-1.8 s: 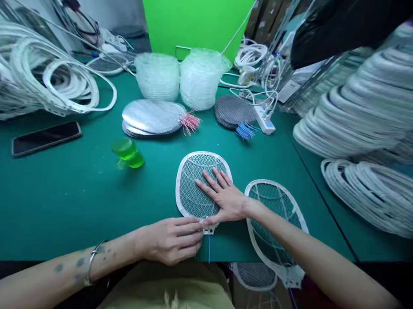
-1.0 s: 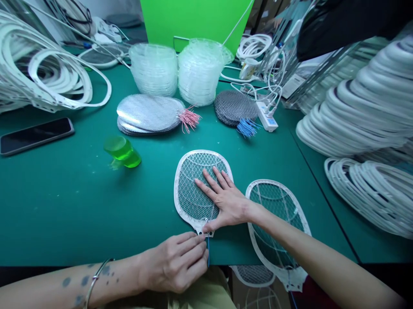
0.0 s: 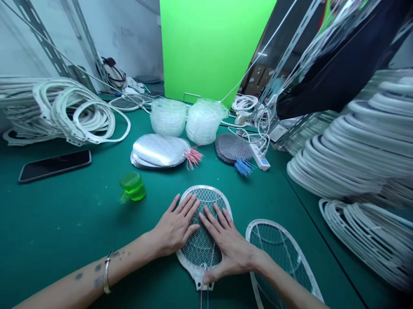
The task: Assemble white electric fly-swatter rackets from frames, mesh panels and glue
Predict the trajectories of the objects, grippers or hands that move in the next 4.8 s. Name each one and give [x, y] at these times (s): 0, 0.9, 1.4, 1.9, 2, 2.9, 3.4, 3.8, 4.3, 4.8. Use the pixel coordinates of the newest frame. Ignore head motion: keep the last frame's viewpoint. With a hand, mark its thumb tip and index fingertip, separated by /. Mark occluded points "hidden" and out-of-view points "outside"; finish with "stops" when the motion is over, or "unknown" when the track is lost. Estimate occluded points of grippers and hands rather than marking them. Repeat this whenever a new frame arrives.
white racket cover frame with mesh: [281, 265] [281, 265] [282, 278] [276, 244] [250, 231] [216, 241] [205, 225] stops
left hand: [201, 225]/[204, 201] [213, 230]/[211, 199] [213, 230]/[216, 204] [220, 243]/[218, 206] [220, 242]/[218, 205] [199, 218]/[194, 216] [186, 201]/[184, 202] [186, 205]/[184, 204] [185, 206]/[182, 205] [183, 206]/[177, 203]
right hand: [205, 281]/[200, 213] [211, 249]/[213, 202] [297, 279]/[319, 271] [299, 243]/[302, 213] [251, 254]/[258, 206] [245, 228]/[242, 225] [232, 214]/[232, 208] [233, 217]/[232, 211] [233, 217]/[233, 212] [233, 219]/[236, 212]

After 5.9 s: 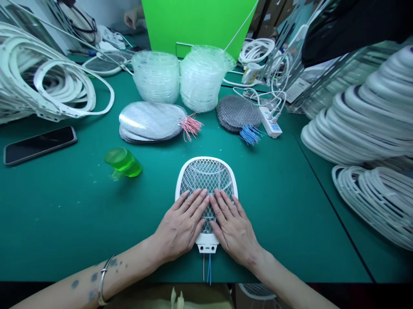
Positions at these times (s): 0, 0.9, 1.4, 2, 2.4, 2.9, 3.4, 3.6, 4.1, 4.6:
green glue bottle: [123, 163] [123, 163] [123, 163] [123, 163] [123, 163] [123, 163] [123, 163] [123, 163] [132, 174] [181, 246]
left hand: [205, 220]/[214, 197] [185, 244]/[198, 237] [187, 247]/[197, 237] [187, 247]/[197, 239] [180, 205]/[170, 214] [179, 204]/[172, 221] [186, 191]/[190, 172] [186, 193]/[191, 173] [150, 183]/[135, 155] [194, 255]/[202, 223]
right hand: [211, 220]/[209, 196] [222, 242]/[211, 233] [223, 241]/[211, 235] [208, 239]/[200, 213] [194, 242]/[185, 210] [195, 241]/[183, 212] [196, 238]/[185, 210] [198, 237]/[190, 204] [202, 237]/[191, 204] [200, 240]/[192, 204]

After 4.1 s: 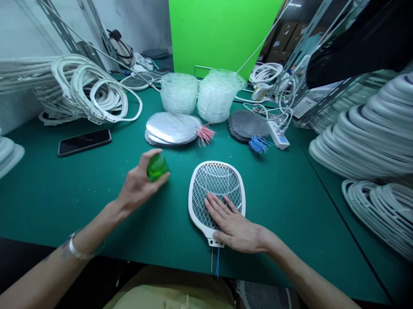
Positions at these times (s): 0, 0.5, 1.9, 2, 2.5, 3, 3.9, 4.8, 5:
green glue bottle: [157, 167] [196, 229] [191, 178] [189, 174] [195, 153] [202, 146] [215, 142] [181, 141] [165, 153]
left hand: [171, 176]/[162, 152] [207, 238]/[216, 208] [196, 186]/[200, 166] [199, 181]/[199, 160] [204, 159]/[198, 139] [212, 154]/[209, 136] [223, 149]/[220, 132] [196, 148]/[182, 124] [178, 155]/[163, 135]
right hand: [212, 230]/[203, 199] [210, 232]/[203, 200] [217, 183]/[221, 160] stops

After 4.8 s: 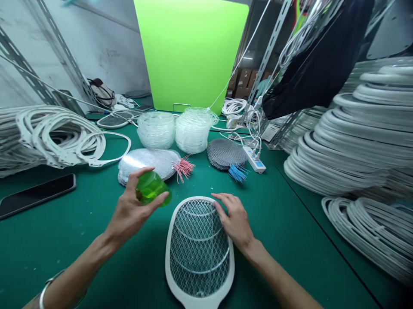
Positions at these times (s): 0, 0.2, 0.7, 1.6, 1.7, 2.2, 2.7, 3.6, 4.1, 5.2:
green glue bottle: [152, 188] [135, 201] [133, 206] [135, 208] [137, 208] [138, 209] [137, 211] [189, 188] [174, 193] [232, 188]
left hand: [167, 195]/[153, 169] [149, 204]/[133, 181] [147, 207]/[133, 186] [149, 208]/[135, 188] [149, 208]/[136, 188] [150, 212]/[138, 190] [150, 213]/[137, 191] [194, 197]/[196, 175] [181, 201]/[177, 178] [233, 201]/[241, 182]
right hand: [215, 203]/[211, 195] [204, 195]/[203, 196] [203, 198]/[203, 199] [199, 210]/[197, 199] [198, 211]/[197, 199] [202, 198]/[201, 199] [202, 200]/[202, 199] [185, 225]/[199, 198] [185, 225]/[200, 197] [183, 225]/[201, 205]

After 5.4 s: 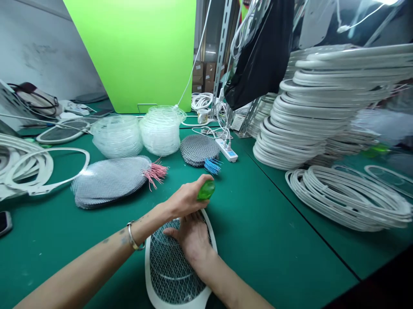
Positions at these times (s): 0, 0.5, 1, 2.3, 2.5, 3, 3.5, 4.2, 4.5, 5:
white racket head with mesh and wires: [179, 257] [179, 257] [180, 247] [171, 236] [172, 245] [171, 242] [171, 238] [177, 232] [177, 227] [176, 227]
white racket cover frame with mesh: [179, 257] [179, 257] [180, 247] [171, 232] [172, 243] [171, 239] [171, 235] [177, 229] [177, 224] [176, 224]
green glue bottle: [206, 190] [154, 202] [100, 215] stops
right hand: [164, 231]/[180, 207] [162, 229]/[178, 201] [176, 217]/[178, 200] [194, 225]/[188, 210] [188, 234]/[182, 220] [185, 236]/[175, 214] [189, 225]/[179, 209] [191, 219]/[184, 208] [193, 214]/[185, 199] [193, 214]/[181, 195]

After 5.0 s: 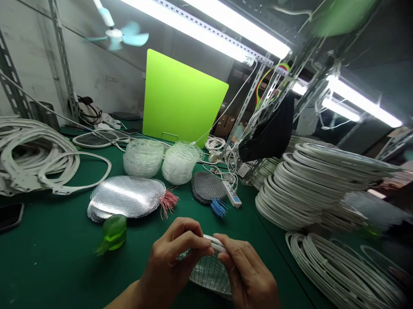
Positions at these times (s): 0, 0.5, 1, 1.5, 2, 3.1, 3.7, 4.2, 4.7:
white racket head with mesh and wires: [210, 264] [211, 268] [207, 266] [205, 273] [206, 265] outside outside [218, 288] [221, 303]
white racket cover frame with mesh: [210, 262] [211, 266] [207, 264] [205, 270] [206, 263] outside outside [214, 289] [221, 303]
left hand: [207, 245]/[208, 250] [210, 246]/[220, 248] [194, 252]/[197, 244] [198, 260]/[202, 252] [184, 254]/[187, 246] [192, 250]/[185, 254] [188, 245]/[183, 250] [211, 265]/[218, 252] [232, 285]/[222, 262]
right hand: [223, 256]/[215, 235] [224, 253]/[216, 242] [230, 256]/[222, 241] [213, 261]/[211, 254] [211, 263]/[211, 235] [211, 275]/[207, 289] [212, 279]/[215, 269] [215, 244]/[210, 239] [237, 232]/[219, 231]

